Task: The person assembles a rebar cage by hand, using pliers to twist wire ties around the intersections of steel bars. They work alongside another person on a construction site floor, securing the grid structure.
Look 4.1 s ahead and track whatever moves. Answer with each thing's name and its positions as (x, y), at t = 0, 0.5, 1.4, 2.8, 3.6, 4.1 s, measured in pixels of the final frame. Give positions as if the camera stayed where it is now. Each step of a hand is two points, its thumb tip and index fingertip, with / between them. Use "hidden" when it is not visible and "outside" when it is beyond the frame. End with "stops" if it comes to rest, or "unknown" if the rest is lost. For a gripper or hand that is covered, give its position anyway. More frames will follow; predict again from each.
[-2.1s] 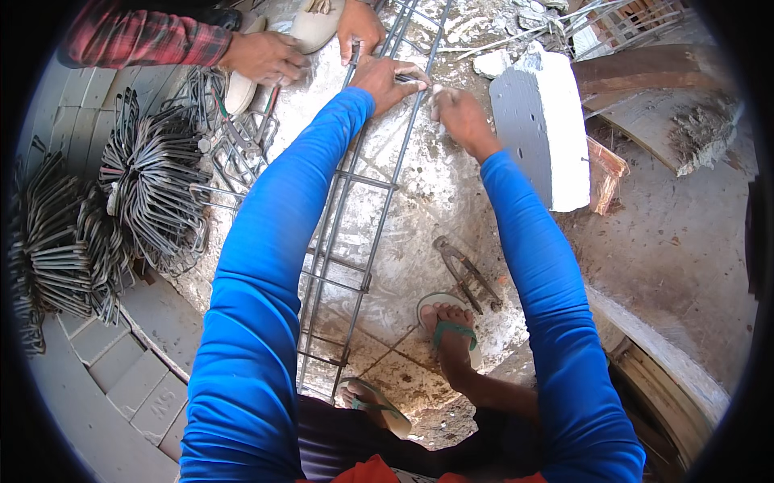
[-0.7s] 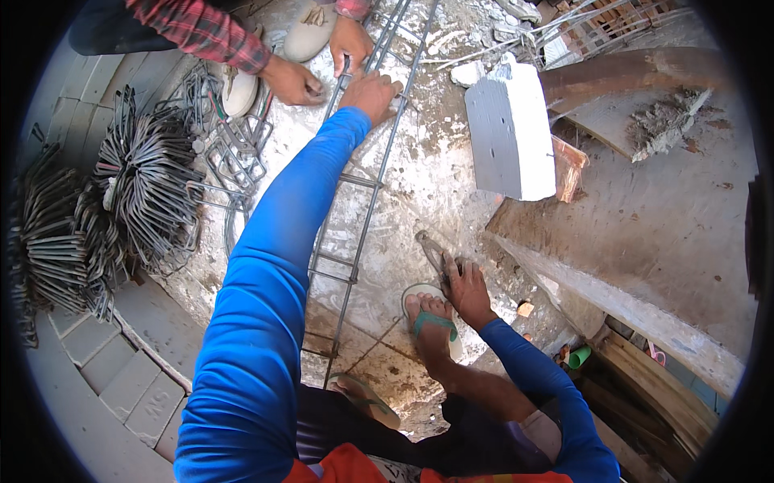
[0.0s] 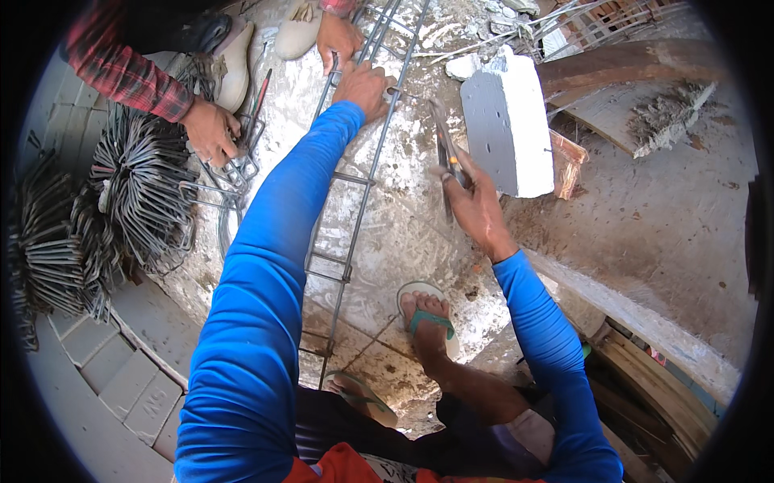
metal pliers: (447, 151) (472, 70) (482, 98) (451, 80) (439, 97) (437, 121)
long rebar cage: (351, 179) (354, 179) (358, 179) (344, 135) (341, 147) (341, 146)
left hand: (388, 103)/(391, 86) (390, 106)/(393, 88) (390, 104)/(392, 88) (407, 79)/(407, 98) stops
right hand: (448, 177)/(449, 144) (458, 108)/(457, 102) (455, 128)/(455, 119) (486, 100)/(463, 81) (470, 101)/(474, 72) (463, 144)/(473, 104)

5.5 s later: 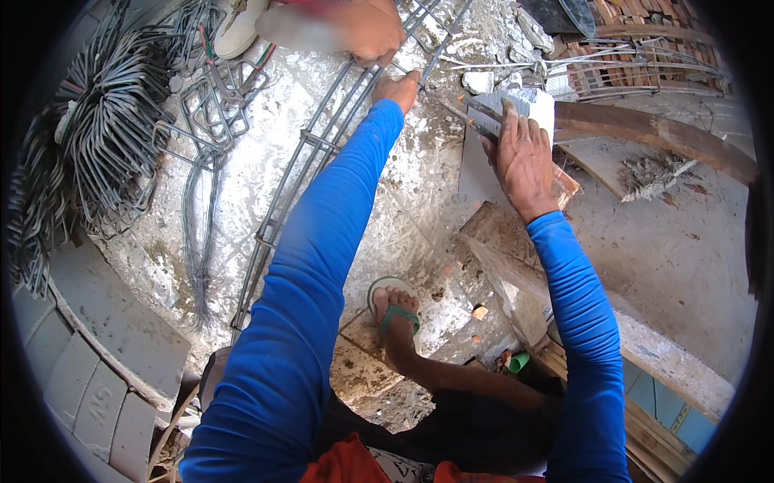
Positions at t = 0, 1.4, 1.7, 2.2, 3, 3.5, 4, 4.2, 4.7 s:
metal pliers: (474, 116) (467, 134) (453, 134) (468, 119) (458, 133) (448, 147) (464, 144) (451, 142) (421, 155)
long rebar cage: (336, 126) (334, 130) (331, 129) (333, 128) (333, 128) (328, 134) (332, 162) (332, 162) (337, 178)
left hand: (417, 75)/(391, 83) (415, 69)/(406, 92) (411, 68)/(403, 91) (414, 70)/(404, 84) (419, 70)/(392, 79) (415, 91)/(389, 91) (329, 255)/(334, 229) (283, 283)/(285, 262) (260, 333)/(258, 321)
right hand: (483, 138)/(508, 102) (471, 147)/(500, 118) (459, 151)/(463, 150) (484, 146)/(505, 115) (463, 159)/(489, 141) (442, 168)/(452, 173) (469, 153)/(454, 149) (459, 151)/(441, 153) (435, 170)/(433, 182)

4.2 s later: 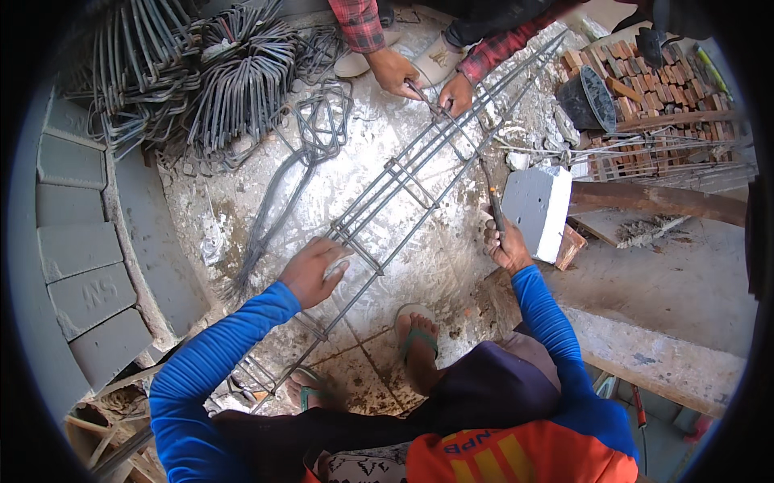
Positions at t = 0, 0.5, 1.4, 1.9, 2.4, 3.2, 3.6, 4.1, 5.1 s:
metal pliers: (493, 200) (466, 207) hidden hidden hidden hidden hidden hidden hidden
long rebar cage: (410, 185) (418, 193) (400, 177) (362, 218) (360, 220) (405, 181) (403, 179) (411, 196) (408, 177)
left hand: (343, 267)/(351, 251) (303, 307)/(305, 296) (281, 326)/(281, 314) (282, 349)/(276, 334) (269, 349)/(266, 334) (264, 337)/(261, 323) (267, 343)/(262, 329) (271, 347)/(266, 331) (272, 353)/(254, 339)
right hand: (499, 208)/(485, 208) (475, 223)/(472, 234) (459, 156)/(470, 143) (481, 127)/(487, 118) (487, 155)/(493, 150) (473, 147)/(469, 150) (559, 74)/(592, 6) unknown

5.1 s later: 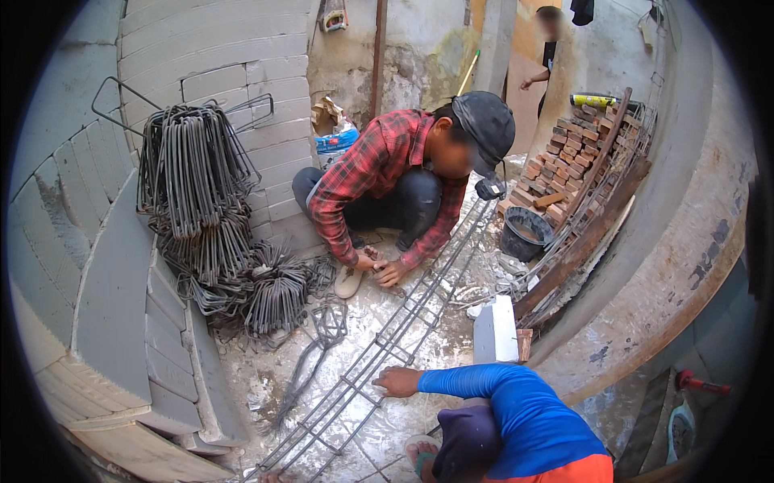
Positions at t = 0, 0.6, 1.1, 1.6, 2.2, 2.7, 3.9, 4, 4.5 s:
long rebar cage: (392, 348) (397, 347) (393, 348) (391, 348) (373, 365) (349, 400) (343, 409) stops
left hand: outside/(284, 479) (266, 469)/(260, 469) (266, 466)/(263, 468) (266, 469)/(261, 470) (259, 472)/(273, 479) (258, 477)/(271, 479) (266, 476)/(273, 475) stops
right hand: (384, 395)/(374, 382) (392, 394)/(390, 386) (391, 394)/(391, 387) (395, 389)/(390, 381) (426, 335)/(429, 326) (413, 348)/(413, 344) (415, 350)/(413, 338) stops

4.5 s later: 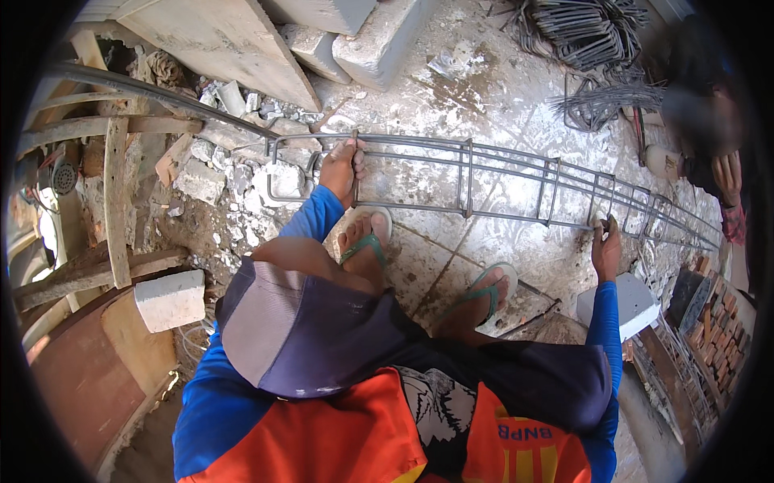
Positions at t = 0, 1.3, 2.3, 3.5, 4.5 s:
long rebar cage: (532, 190) (578, 204) (598, 221) stops
bundle of thin tie wires: (623, 97) (623, 97) (562, 112) (652, 74) (602, 86)
left hand: (352, 141)/(361, 146) (408, 135)/(406, 134) (489, 133)/(486, 126) (661, 91)/(643, 95) (612, 122)/(584, 119)
right hand: (601, 224)/(612, 213) (577, 243)/(597, 231) (576, 232)/(585, 218) (704, 112)/(686, 92) (634, 129)/(640, 98)

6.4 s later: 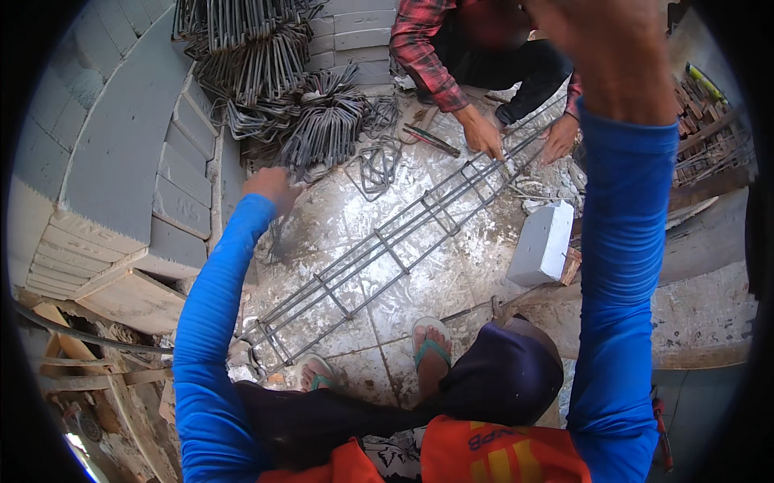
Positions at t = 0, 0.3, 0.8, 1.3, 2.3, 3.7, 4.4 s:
bundle of thin tie wires: (296, 193) (311, 225) stops
single strand of tie wire: hidden (252, 226) (256, 235) (307, 188) (328, 181) (248, 152) (279, 131)
left hand: (301, 185)/(282, 181) (188, 142)/(240, 145) (188, 112)/(204, 107) (274, 156)/(289, 160) (322, 185)/(338, 196) (102, 120)/(113, 113) (121, 148)/(130, 141)

